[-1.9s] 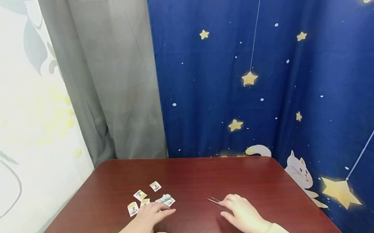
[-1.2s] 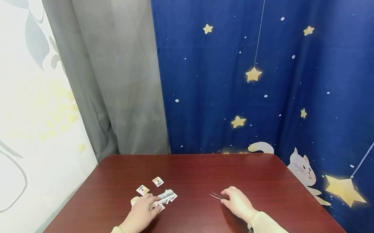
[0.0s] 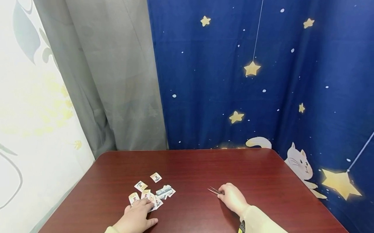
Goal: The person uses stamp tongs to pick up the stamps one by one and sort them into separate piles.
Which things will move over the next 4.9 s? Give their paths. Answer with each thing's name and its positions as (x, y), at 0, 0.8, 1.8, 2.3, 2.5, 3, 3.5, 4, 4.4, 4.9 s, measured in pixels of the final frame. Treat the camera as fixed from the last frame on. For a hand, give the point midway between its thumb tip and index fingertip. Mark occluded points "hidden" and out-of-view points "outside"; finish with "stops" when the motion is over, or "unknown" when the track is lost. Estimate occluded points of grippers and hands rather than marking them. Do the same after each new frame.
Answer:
metal stamp tongs: (216, 191) (215, 192) (213, 192) (213, 189) (213, 190) (208, 194) (204, 197) stops
yellow and white portrait stamp: (157, 203) (161, 203) (182, 207) (187, 204) (188, 204) (189, 203) (190, 202) stops
left hand: (152, 214) (155, 220) (180, 224) (184, 223) (185, 222) (186, 223) (189, 221) unknown
right hand: (215, 196) (215, 196) (214, 196) (214, 194) (213, 194) (207, 199) (204, 203) stops

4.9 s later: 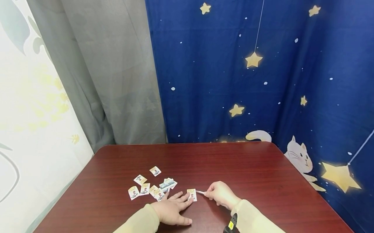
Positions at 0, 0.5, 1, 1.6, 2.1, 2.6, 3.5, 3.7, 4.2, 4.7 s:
metal stamp tongs: (202, 193) (202, 193) (203, 193) (208, 188) (217, 180) (227, 177) stops
yellow and white portrait stamp: (192, 195) (192, 195) (191, 195) (198, 190) (207, 182) (217, 177) stops
yellow and white portrait stamp: (159, 195) (159, 195) (159, 195) (159, 195) (159, 195) (159, 195) (162, 196) (163, 198) (163, 203) (166, 209)
long blue landscape stamp: (167, 184) (167, 184) (167, 184) (167, 184) (167, 184) (167, 184) (167, 184) (172, 187) (173, 191) (177, 197)
right hand: (203, 198) (203, 198) (203, 198) (209, 193) (218, 185) (227, 181) stops

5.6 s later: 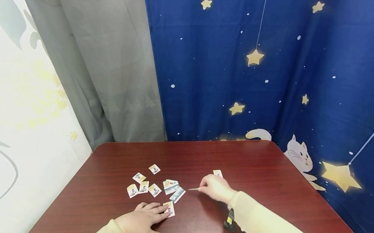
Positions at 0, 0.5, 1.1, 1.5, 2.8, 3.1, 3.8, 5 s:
metal stamp tongs: (195, 189) (186, 195) (182, 190) (186, 187) (204, 190) (204, 191) stops
yellow and white portrait stamp: (169, 209) (171, 210) (176, 209) (181, 208) (192, 199) (194, 198) hidden (194, 197)
long blue landscape stamp: (178, 195) (178, 194) (174, 189) stops
left hand: (165, 226) (166, 227) (171, 227) (177, 225) (188, 216) (189, 214) unknown
right hand: (197, 190) (186, 195) (182, 191) (186, 188) (206, 195) (206, 195) stops

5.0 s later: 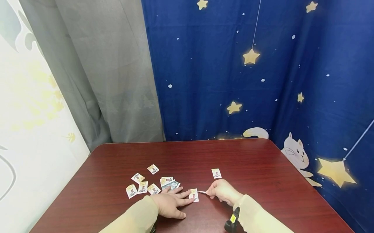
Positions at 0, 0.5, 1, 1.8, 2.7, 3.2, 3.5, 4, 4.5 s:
metal stamp tongs: (203, 192) (203, 192) (203, 192) (220, 178) (233, 171) (233, 170) (233, 170) (233, 170) (229, 168)
yellow and white portrait stamp: (193, 195) (193, 195) (194, 195) (210, 179) (223, 172) stops
left hand: (188, 210) (188, 210) (188, 209) (181, 207) (173, 206) (170, 204) (167, 202) (164, 201) (160, 197)
right hand: (204, 196) (204, 196) (204, 196) (221, 181) (234, 174) (234, 173) (234, 172) (234, 172) (230, 170)

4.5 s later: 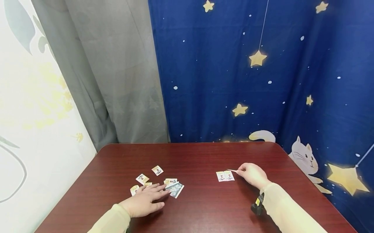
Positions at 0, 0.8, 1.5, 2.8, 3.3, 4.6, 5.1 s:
metal stamp tongs: (234, 171) (221, 175) (216, 180) (207, 192) (207, 195) (210, 196) (210, 196)
yellow and white portrait stamp: (157, 189) (157, 189) (158, 195) (180, 204) (184, 205) (197, 200) (198, 200)
left hand: (164, 199) (148, 199) (154, 210) (175, 225) (179, 224) (192, 217) (193, 217)
right hand: (235, 174) (222, 179) (217, 183) (209, 196) (208, 198) (212, 201) (213, 200)

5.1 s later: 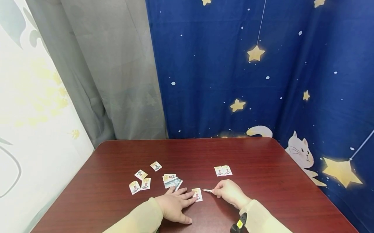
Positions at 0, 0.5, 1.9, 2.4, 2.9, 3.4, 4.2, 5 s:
metal stamp tongs: (209, 191) (208, 191) (208, 192) (209, 193) (209, 193) (209, 191) (217, 187) (230, 183)
yellow and white portrait stamp: (197, 195) hidden hidden hidden (199, 194) (199, 192) (206, 188) (218, 183)
right hand: (211, 195) (210, 195) (210, 196) (210, 196) (210, 197) (211, 195) (218, 191) (230, 187)

